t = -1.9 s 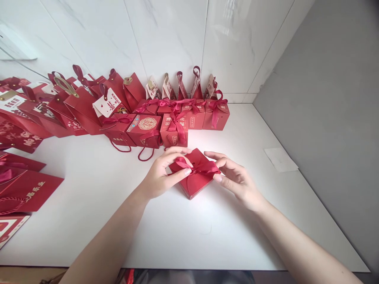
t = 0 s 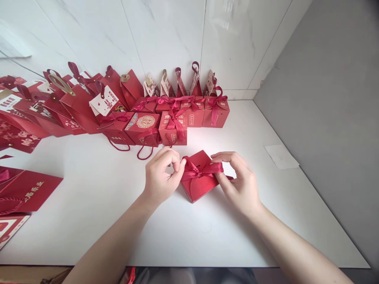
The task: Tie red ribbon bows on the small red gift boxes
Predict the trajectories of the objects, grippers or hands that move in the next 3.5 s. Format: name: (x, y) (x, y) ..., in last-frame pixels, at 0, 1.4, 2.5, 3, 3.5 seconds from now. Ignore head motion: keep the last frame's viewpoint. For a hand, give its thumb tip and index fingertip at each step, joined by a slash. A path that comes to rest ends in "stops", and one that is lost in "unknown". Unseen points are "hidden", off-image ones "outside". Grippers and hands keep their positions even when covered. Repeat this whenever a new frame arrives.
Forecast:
left hand: (182, 160)/(176, 172) (185, 167)/(190, 161) (177, 166)/(183, 164) (189, 173)/(183, 175) (185, 159)/(178, 180)
right hand: (220, 167)/(213, 165) (218, 169)/(207, 166) (215, 165)/(207, 158) (218, 174)/(215, 173) (216, 175)/(212, 177)

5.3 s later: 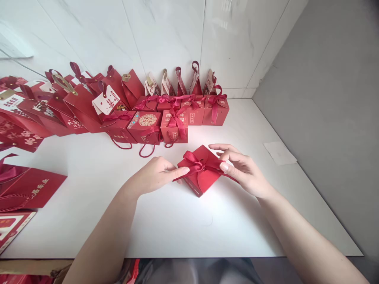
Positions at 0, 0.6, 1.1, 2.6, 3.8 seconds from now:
small red gift box with ribbon bow: (200, 170) (203, 170) (203, 170) (200, 172) (186, 182)
left hand: (186, 172)/(174, 182) (187, 173)/(174, 184) (184, 173)/(179, 176) (198, 168)/(197, 169) (178, 161)/(171, 165)
right hand: (219, 165)/(223, 173) (219, 159)/(227, 175) (225, 158)/(228, 176) (222, 190)/(226, 198) (195, 163)/(205, 169)

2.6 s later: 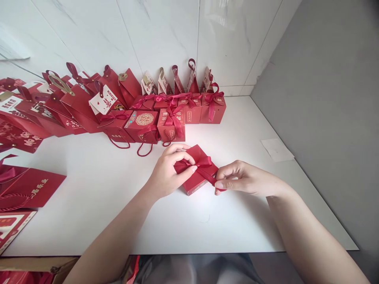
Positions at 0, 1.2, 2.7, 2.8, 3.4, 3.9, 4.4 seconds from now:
small red gift box with ribbon bow: (196, 170) (181, 179) (177, 172) (177, 172) (178, 173) (181, 171) (182, 170)
left hand: (194, 166)/(193, 167) (173, 159)/(167, 163) (168, 163)/(155, 169) (169, 163)/(155, 170) (169, 181)/(167, 192) (163, 184)/(160, 194) (160, 175)/(156, 184)
right hand: (217, 187)/(221, 195) (189, 160)/(201, 166) (192, 165)/(203, 164) (191, 166)/(202, 164) (192, 161)/(201, 167) (193, 158)/(198, 164) (193, 148)/(190, 148)

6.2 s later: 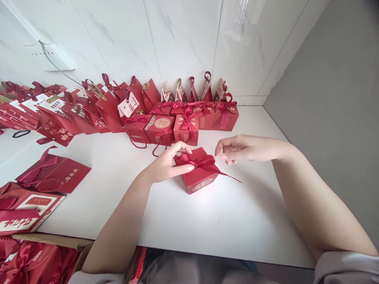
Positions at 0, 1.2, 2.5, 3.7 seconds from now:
small red gift box with ribbon bow: (197, 170) (196, 170) (197, 170) (199, 148)
left hand: (193, 167)/(191, 156) (190, 155)/(181, 161) (181, 167)/(169, 175) (190, 172)/(181, 133)
right hand: (221, 162)/(219, 162) (210, 164)/(216, 167) (211, 163)/(218, 165) (205, 166)/(203, 120)

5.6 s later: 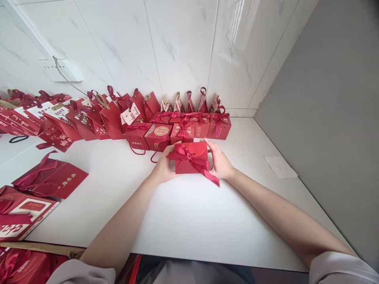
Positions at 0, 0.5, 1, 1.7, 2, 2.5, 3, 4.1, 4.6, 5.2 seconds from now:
small red gift box with ribbon bow: (191, 158) (185, 147) (190, 144) (187, 145) (187, 146) (187, 144) (184, 149) (182, 150) (193, 145) (196, 142)
right hand: (198, 173)/(204, 138) (197, 165)/(202, 136) (204, 154)/(201, 137) (202, 157)/(202, 137) (202, 157)/(202, 137) (201, 157)/(203, 137) (199, 160)/(200, 139) (197, 163)/(199, 140) (207, 157)/(202, 139) (197, 160)/(212, 135)

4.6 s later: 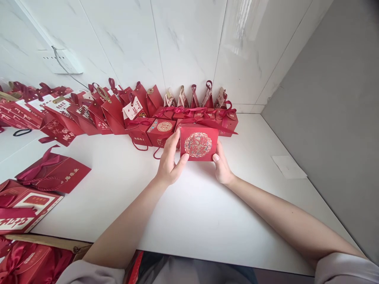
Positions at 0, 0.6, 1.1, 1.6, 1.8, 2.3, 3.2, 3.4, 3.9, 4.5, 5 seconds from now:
small red gift box with ribbon bow: (198, 142) (201, 139) (188, 144) (192, 148) (193, 148) (191, 140) (191, 140) (189, 135) (186, 142) (191, 165) (197, 162)
left hand: (187, 155)/(177, 130) (197, 160)/(181, 134) (170, 144)/(177, 138) (177, 149)/(178, 138) (177, 148)/(178, 139) (168, 139)/(194, 141) (174, 141)/(197, 147) (179, 145)/(188, 141) (163, 137)/(188, 135) (181, 172)/(189, 143) (180, 149)/(183, 143)
right hand: (213, 155)/(208, 136) (202, 158)/(218, 132) (204, 164)/(209, 137) (205, 158)/(200, 141) (205, 159)/(200, 141) (202, 161)/(214, 135) (205, 163)/(209, 137) (203, 161)/(209, 137) (202, 165)/(198, 152) (218, 148)/(210, 139) (220, 139)/(217, 134)

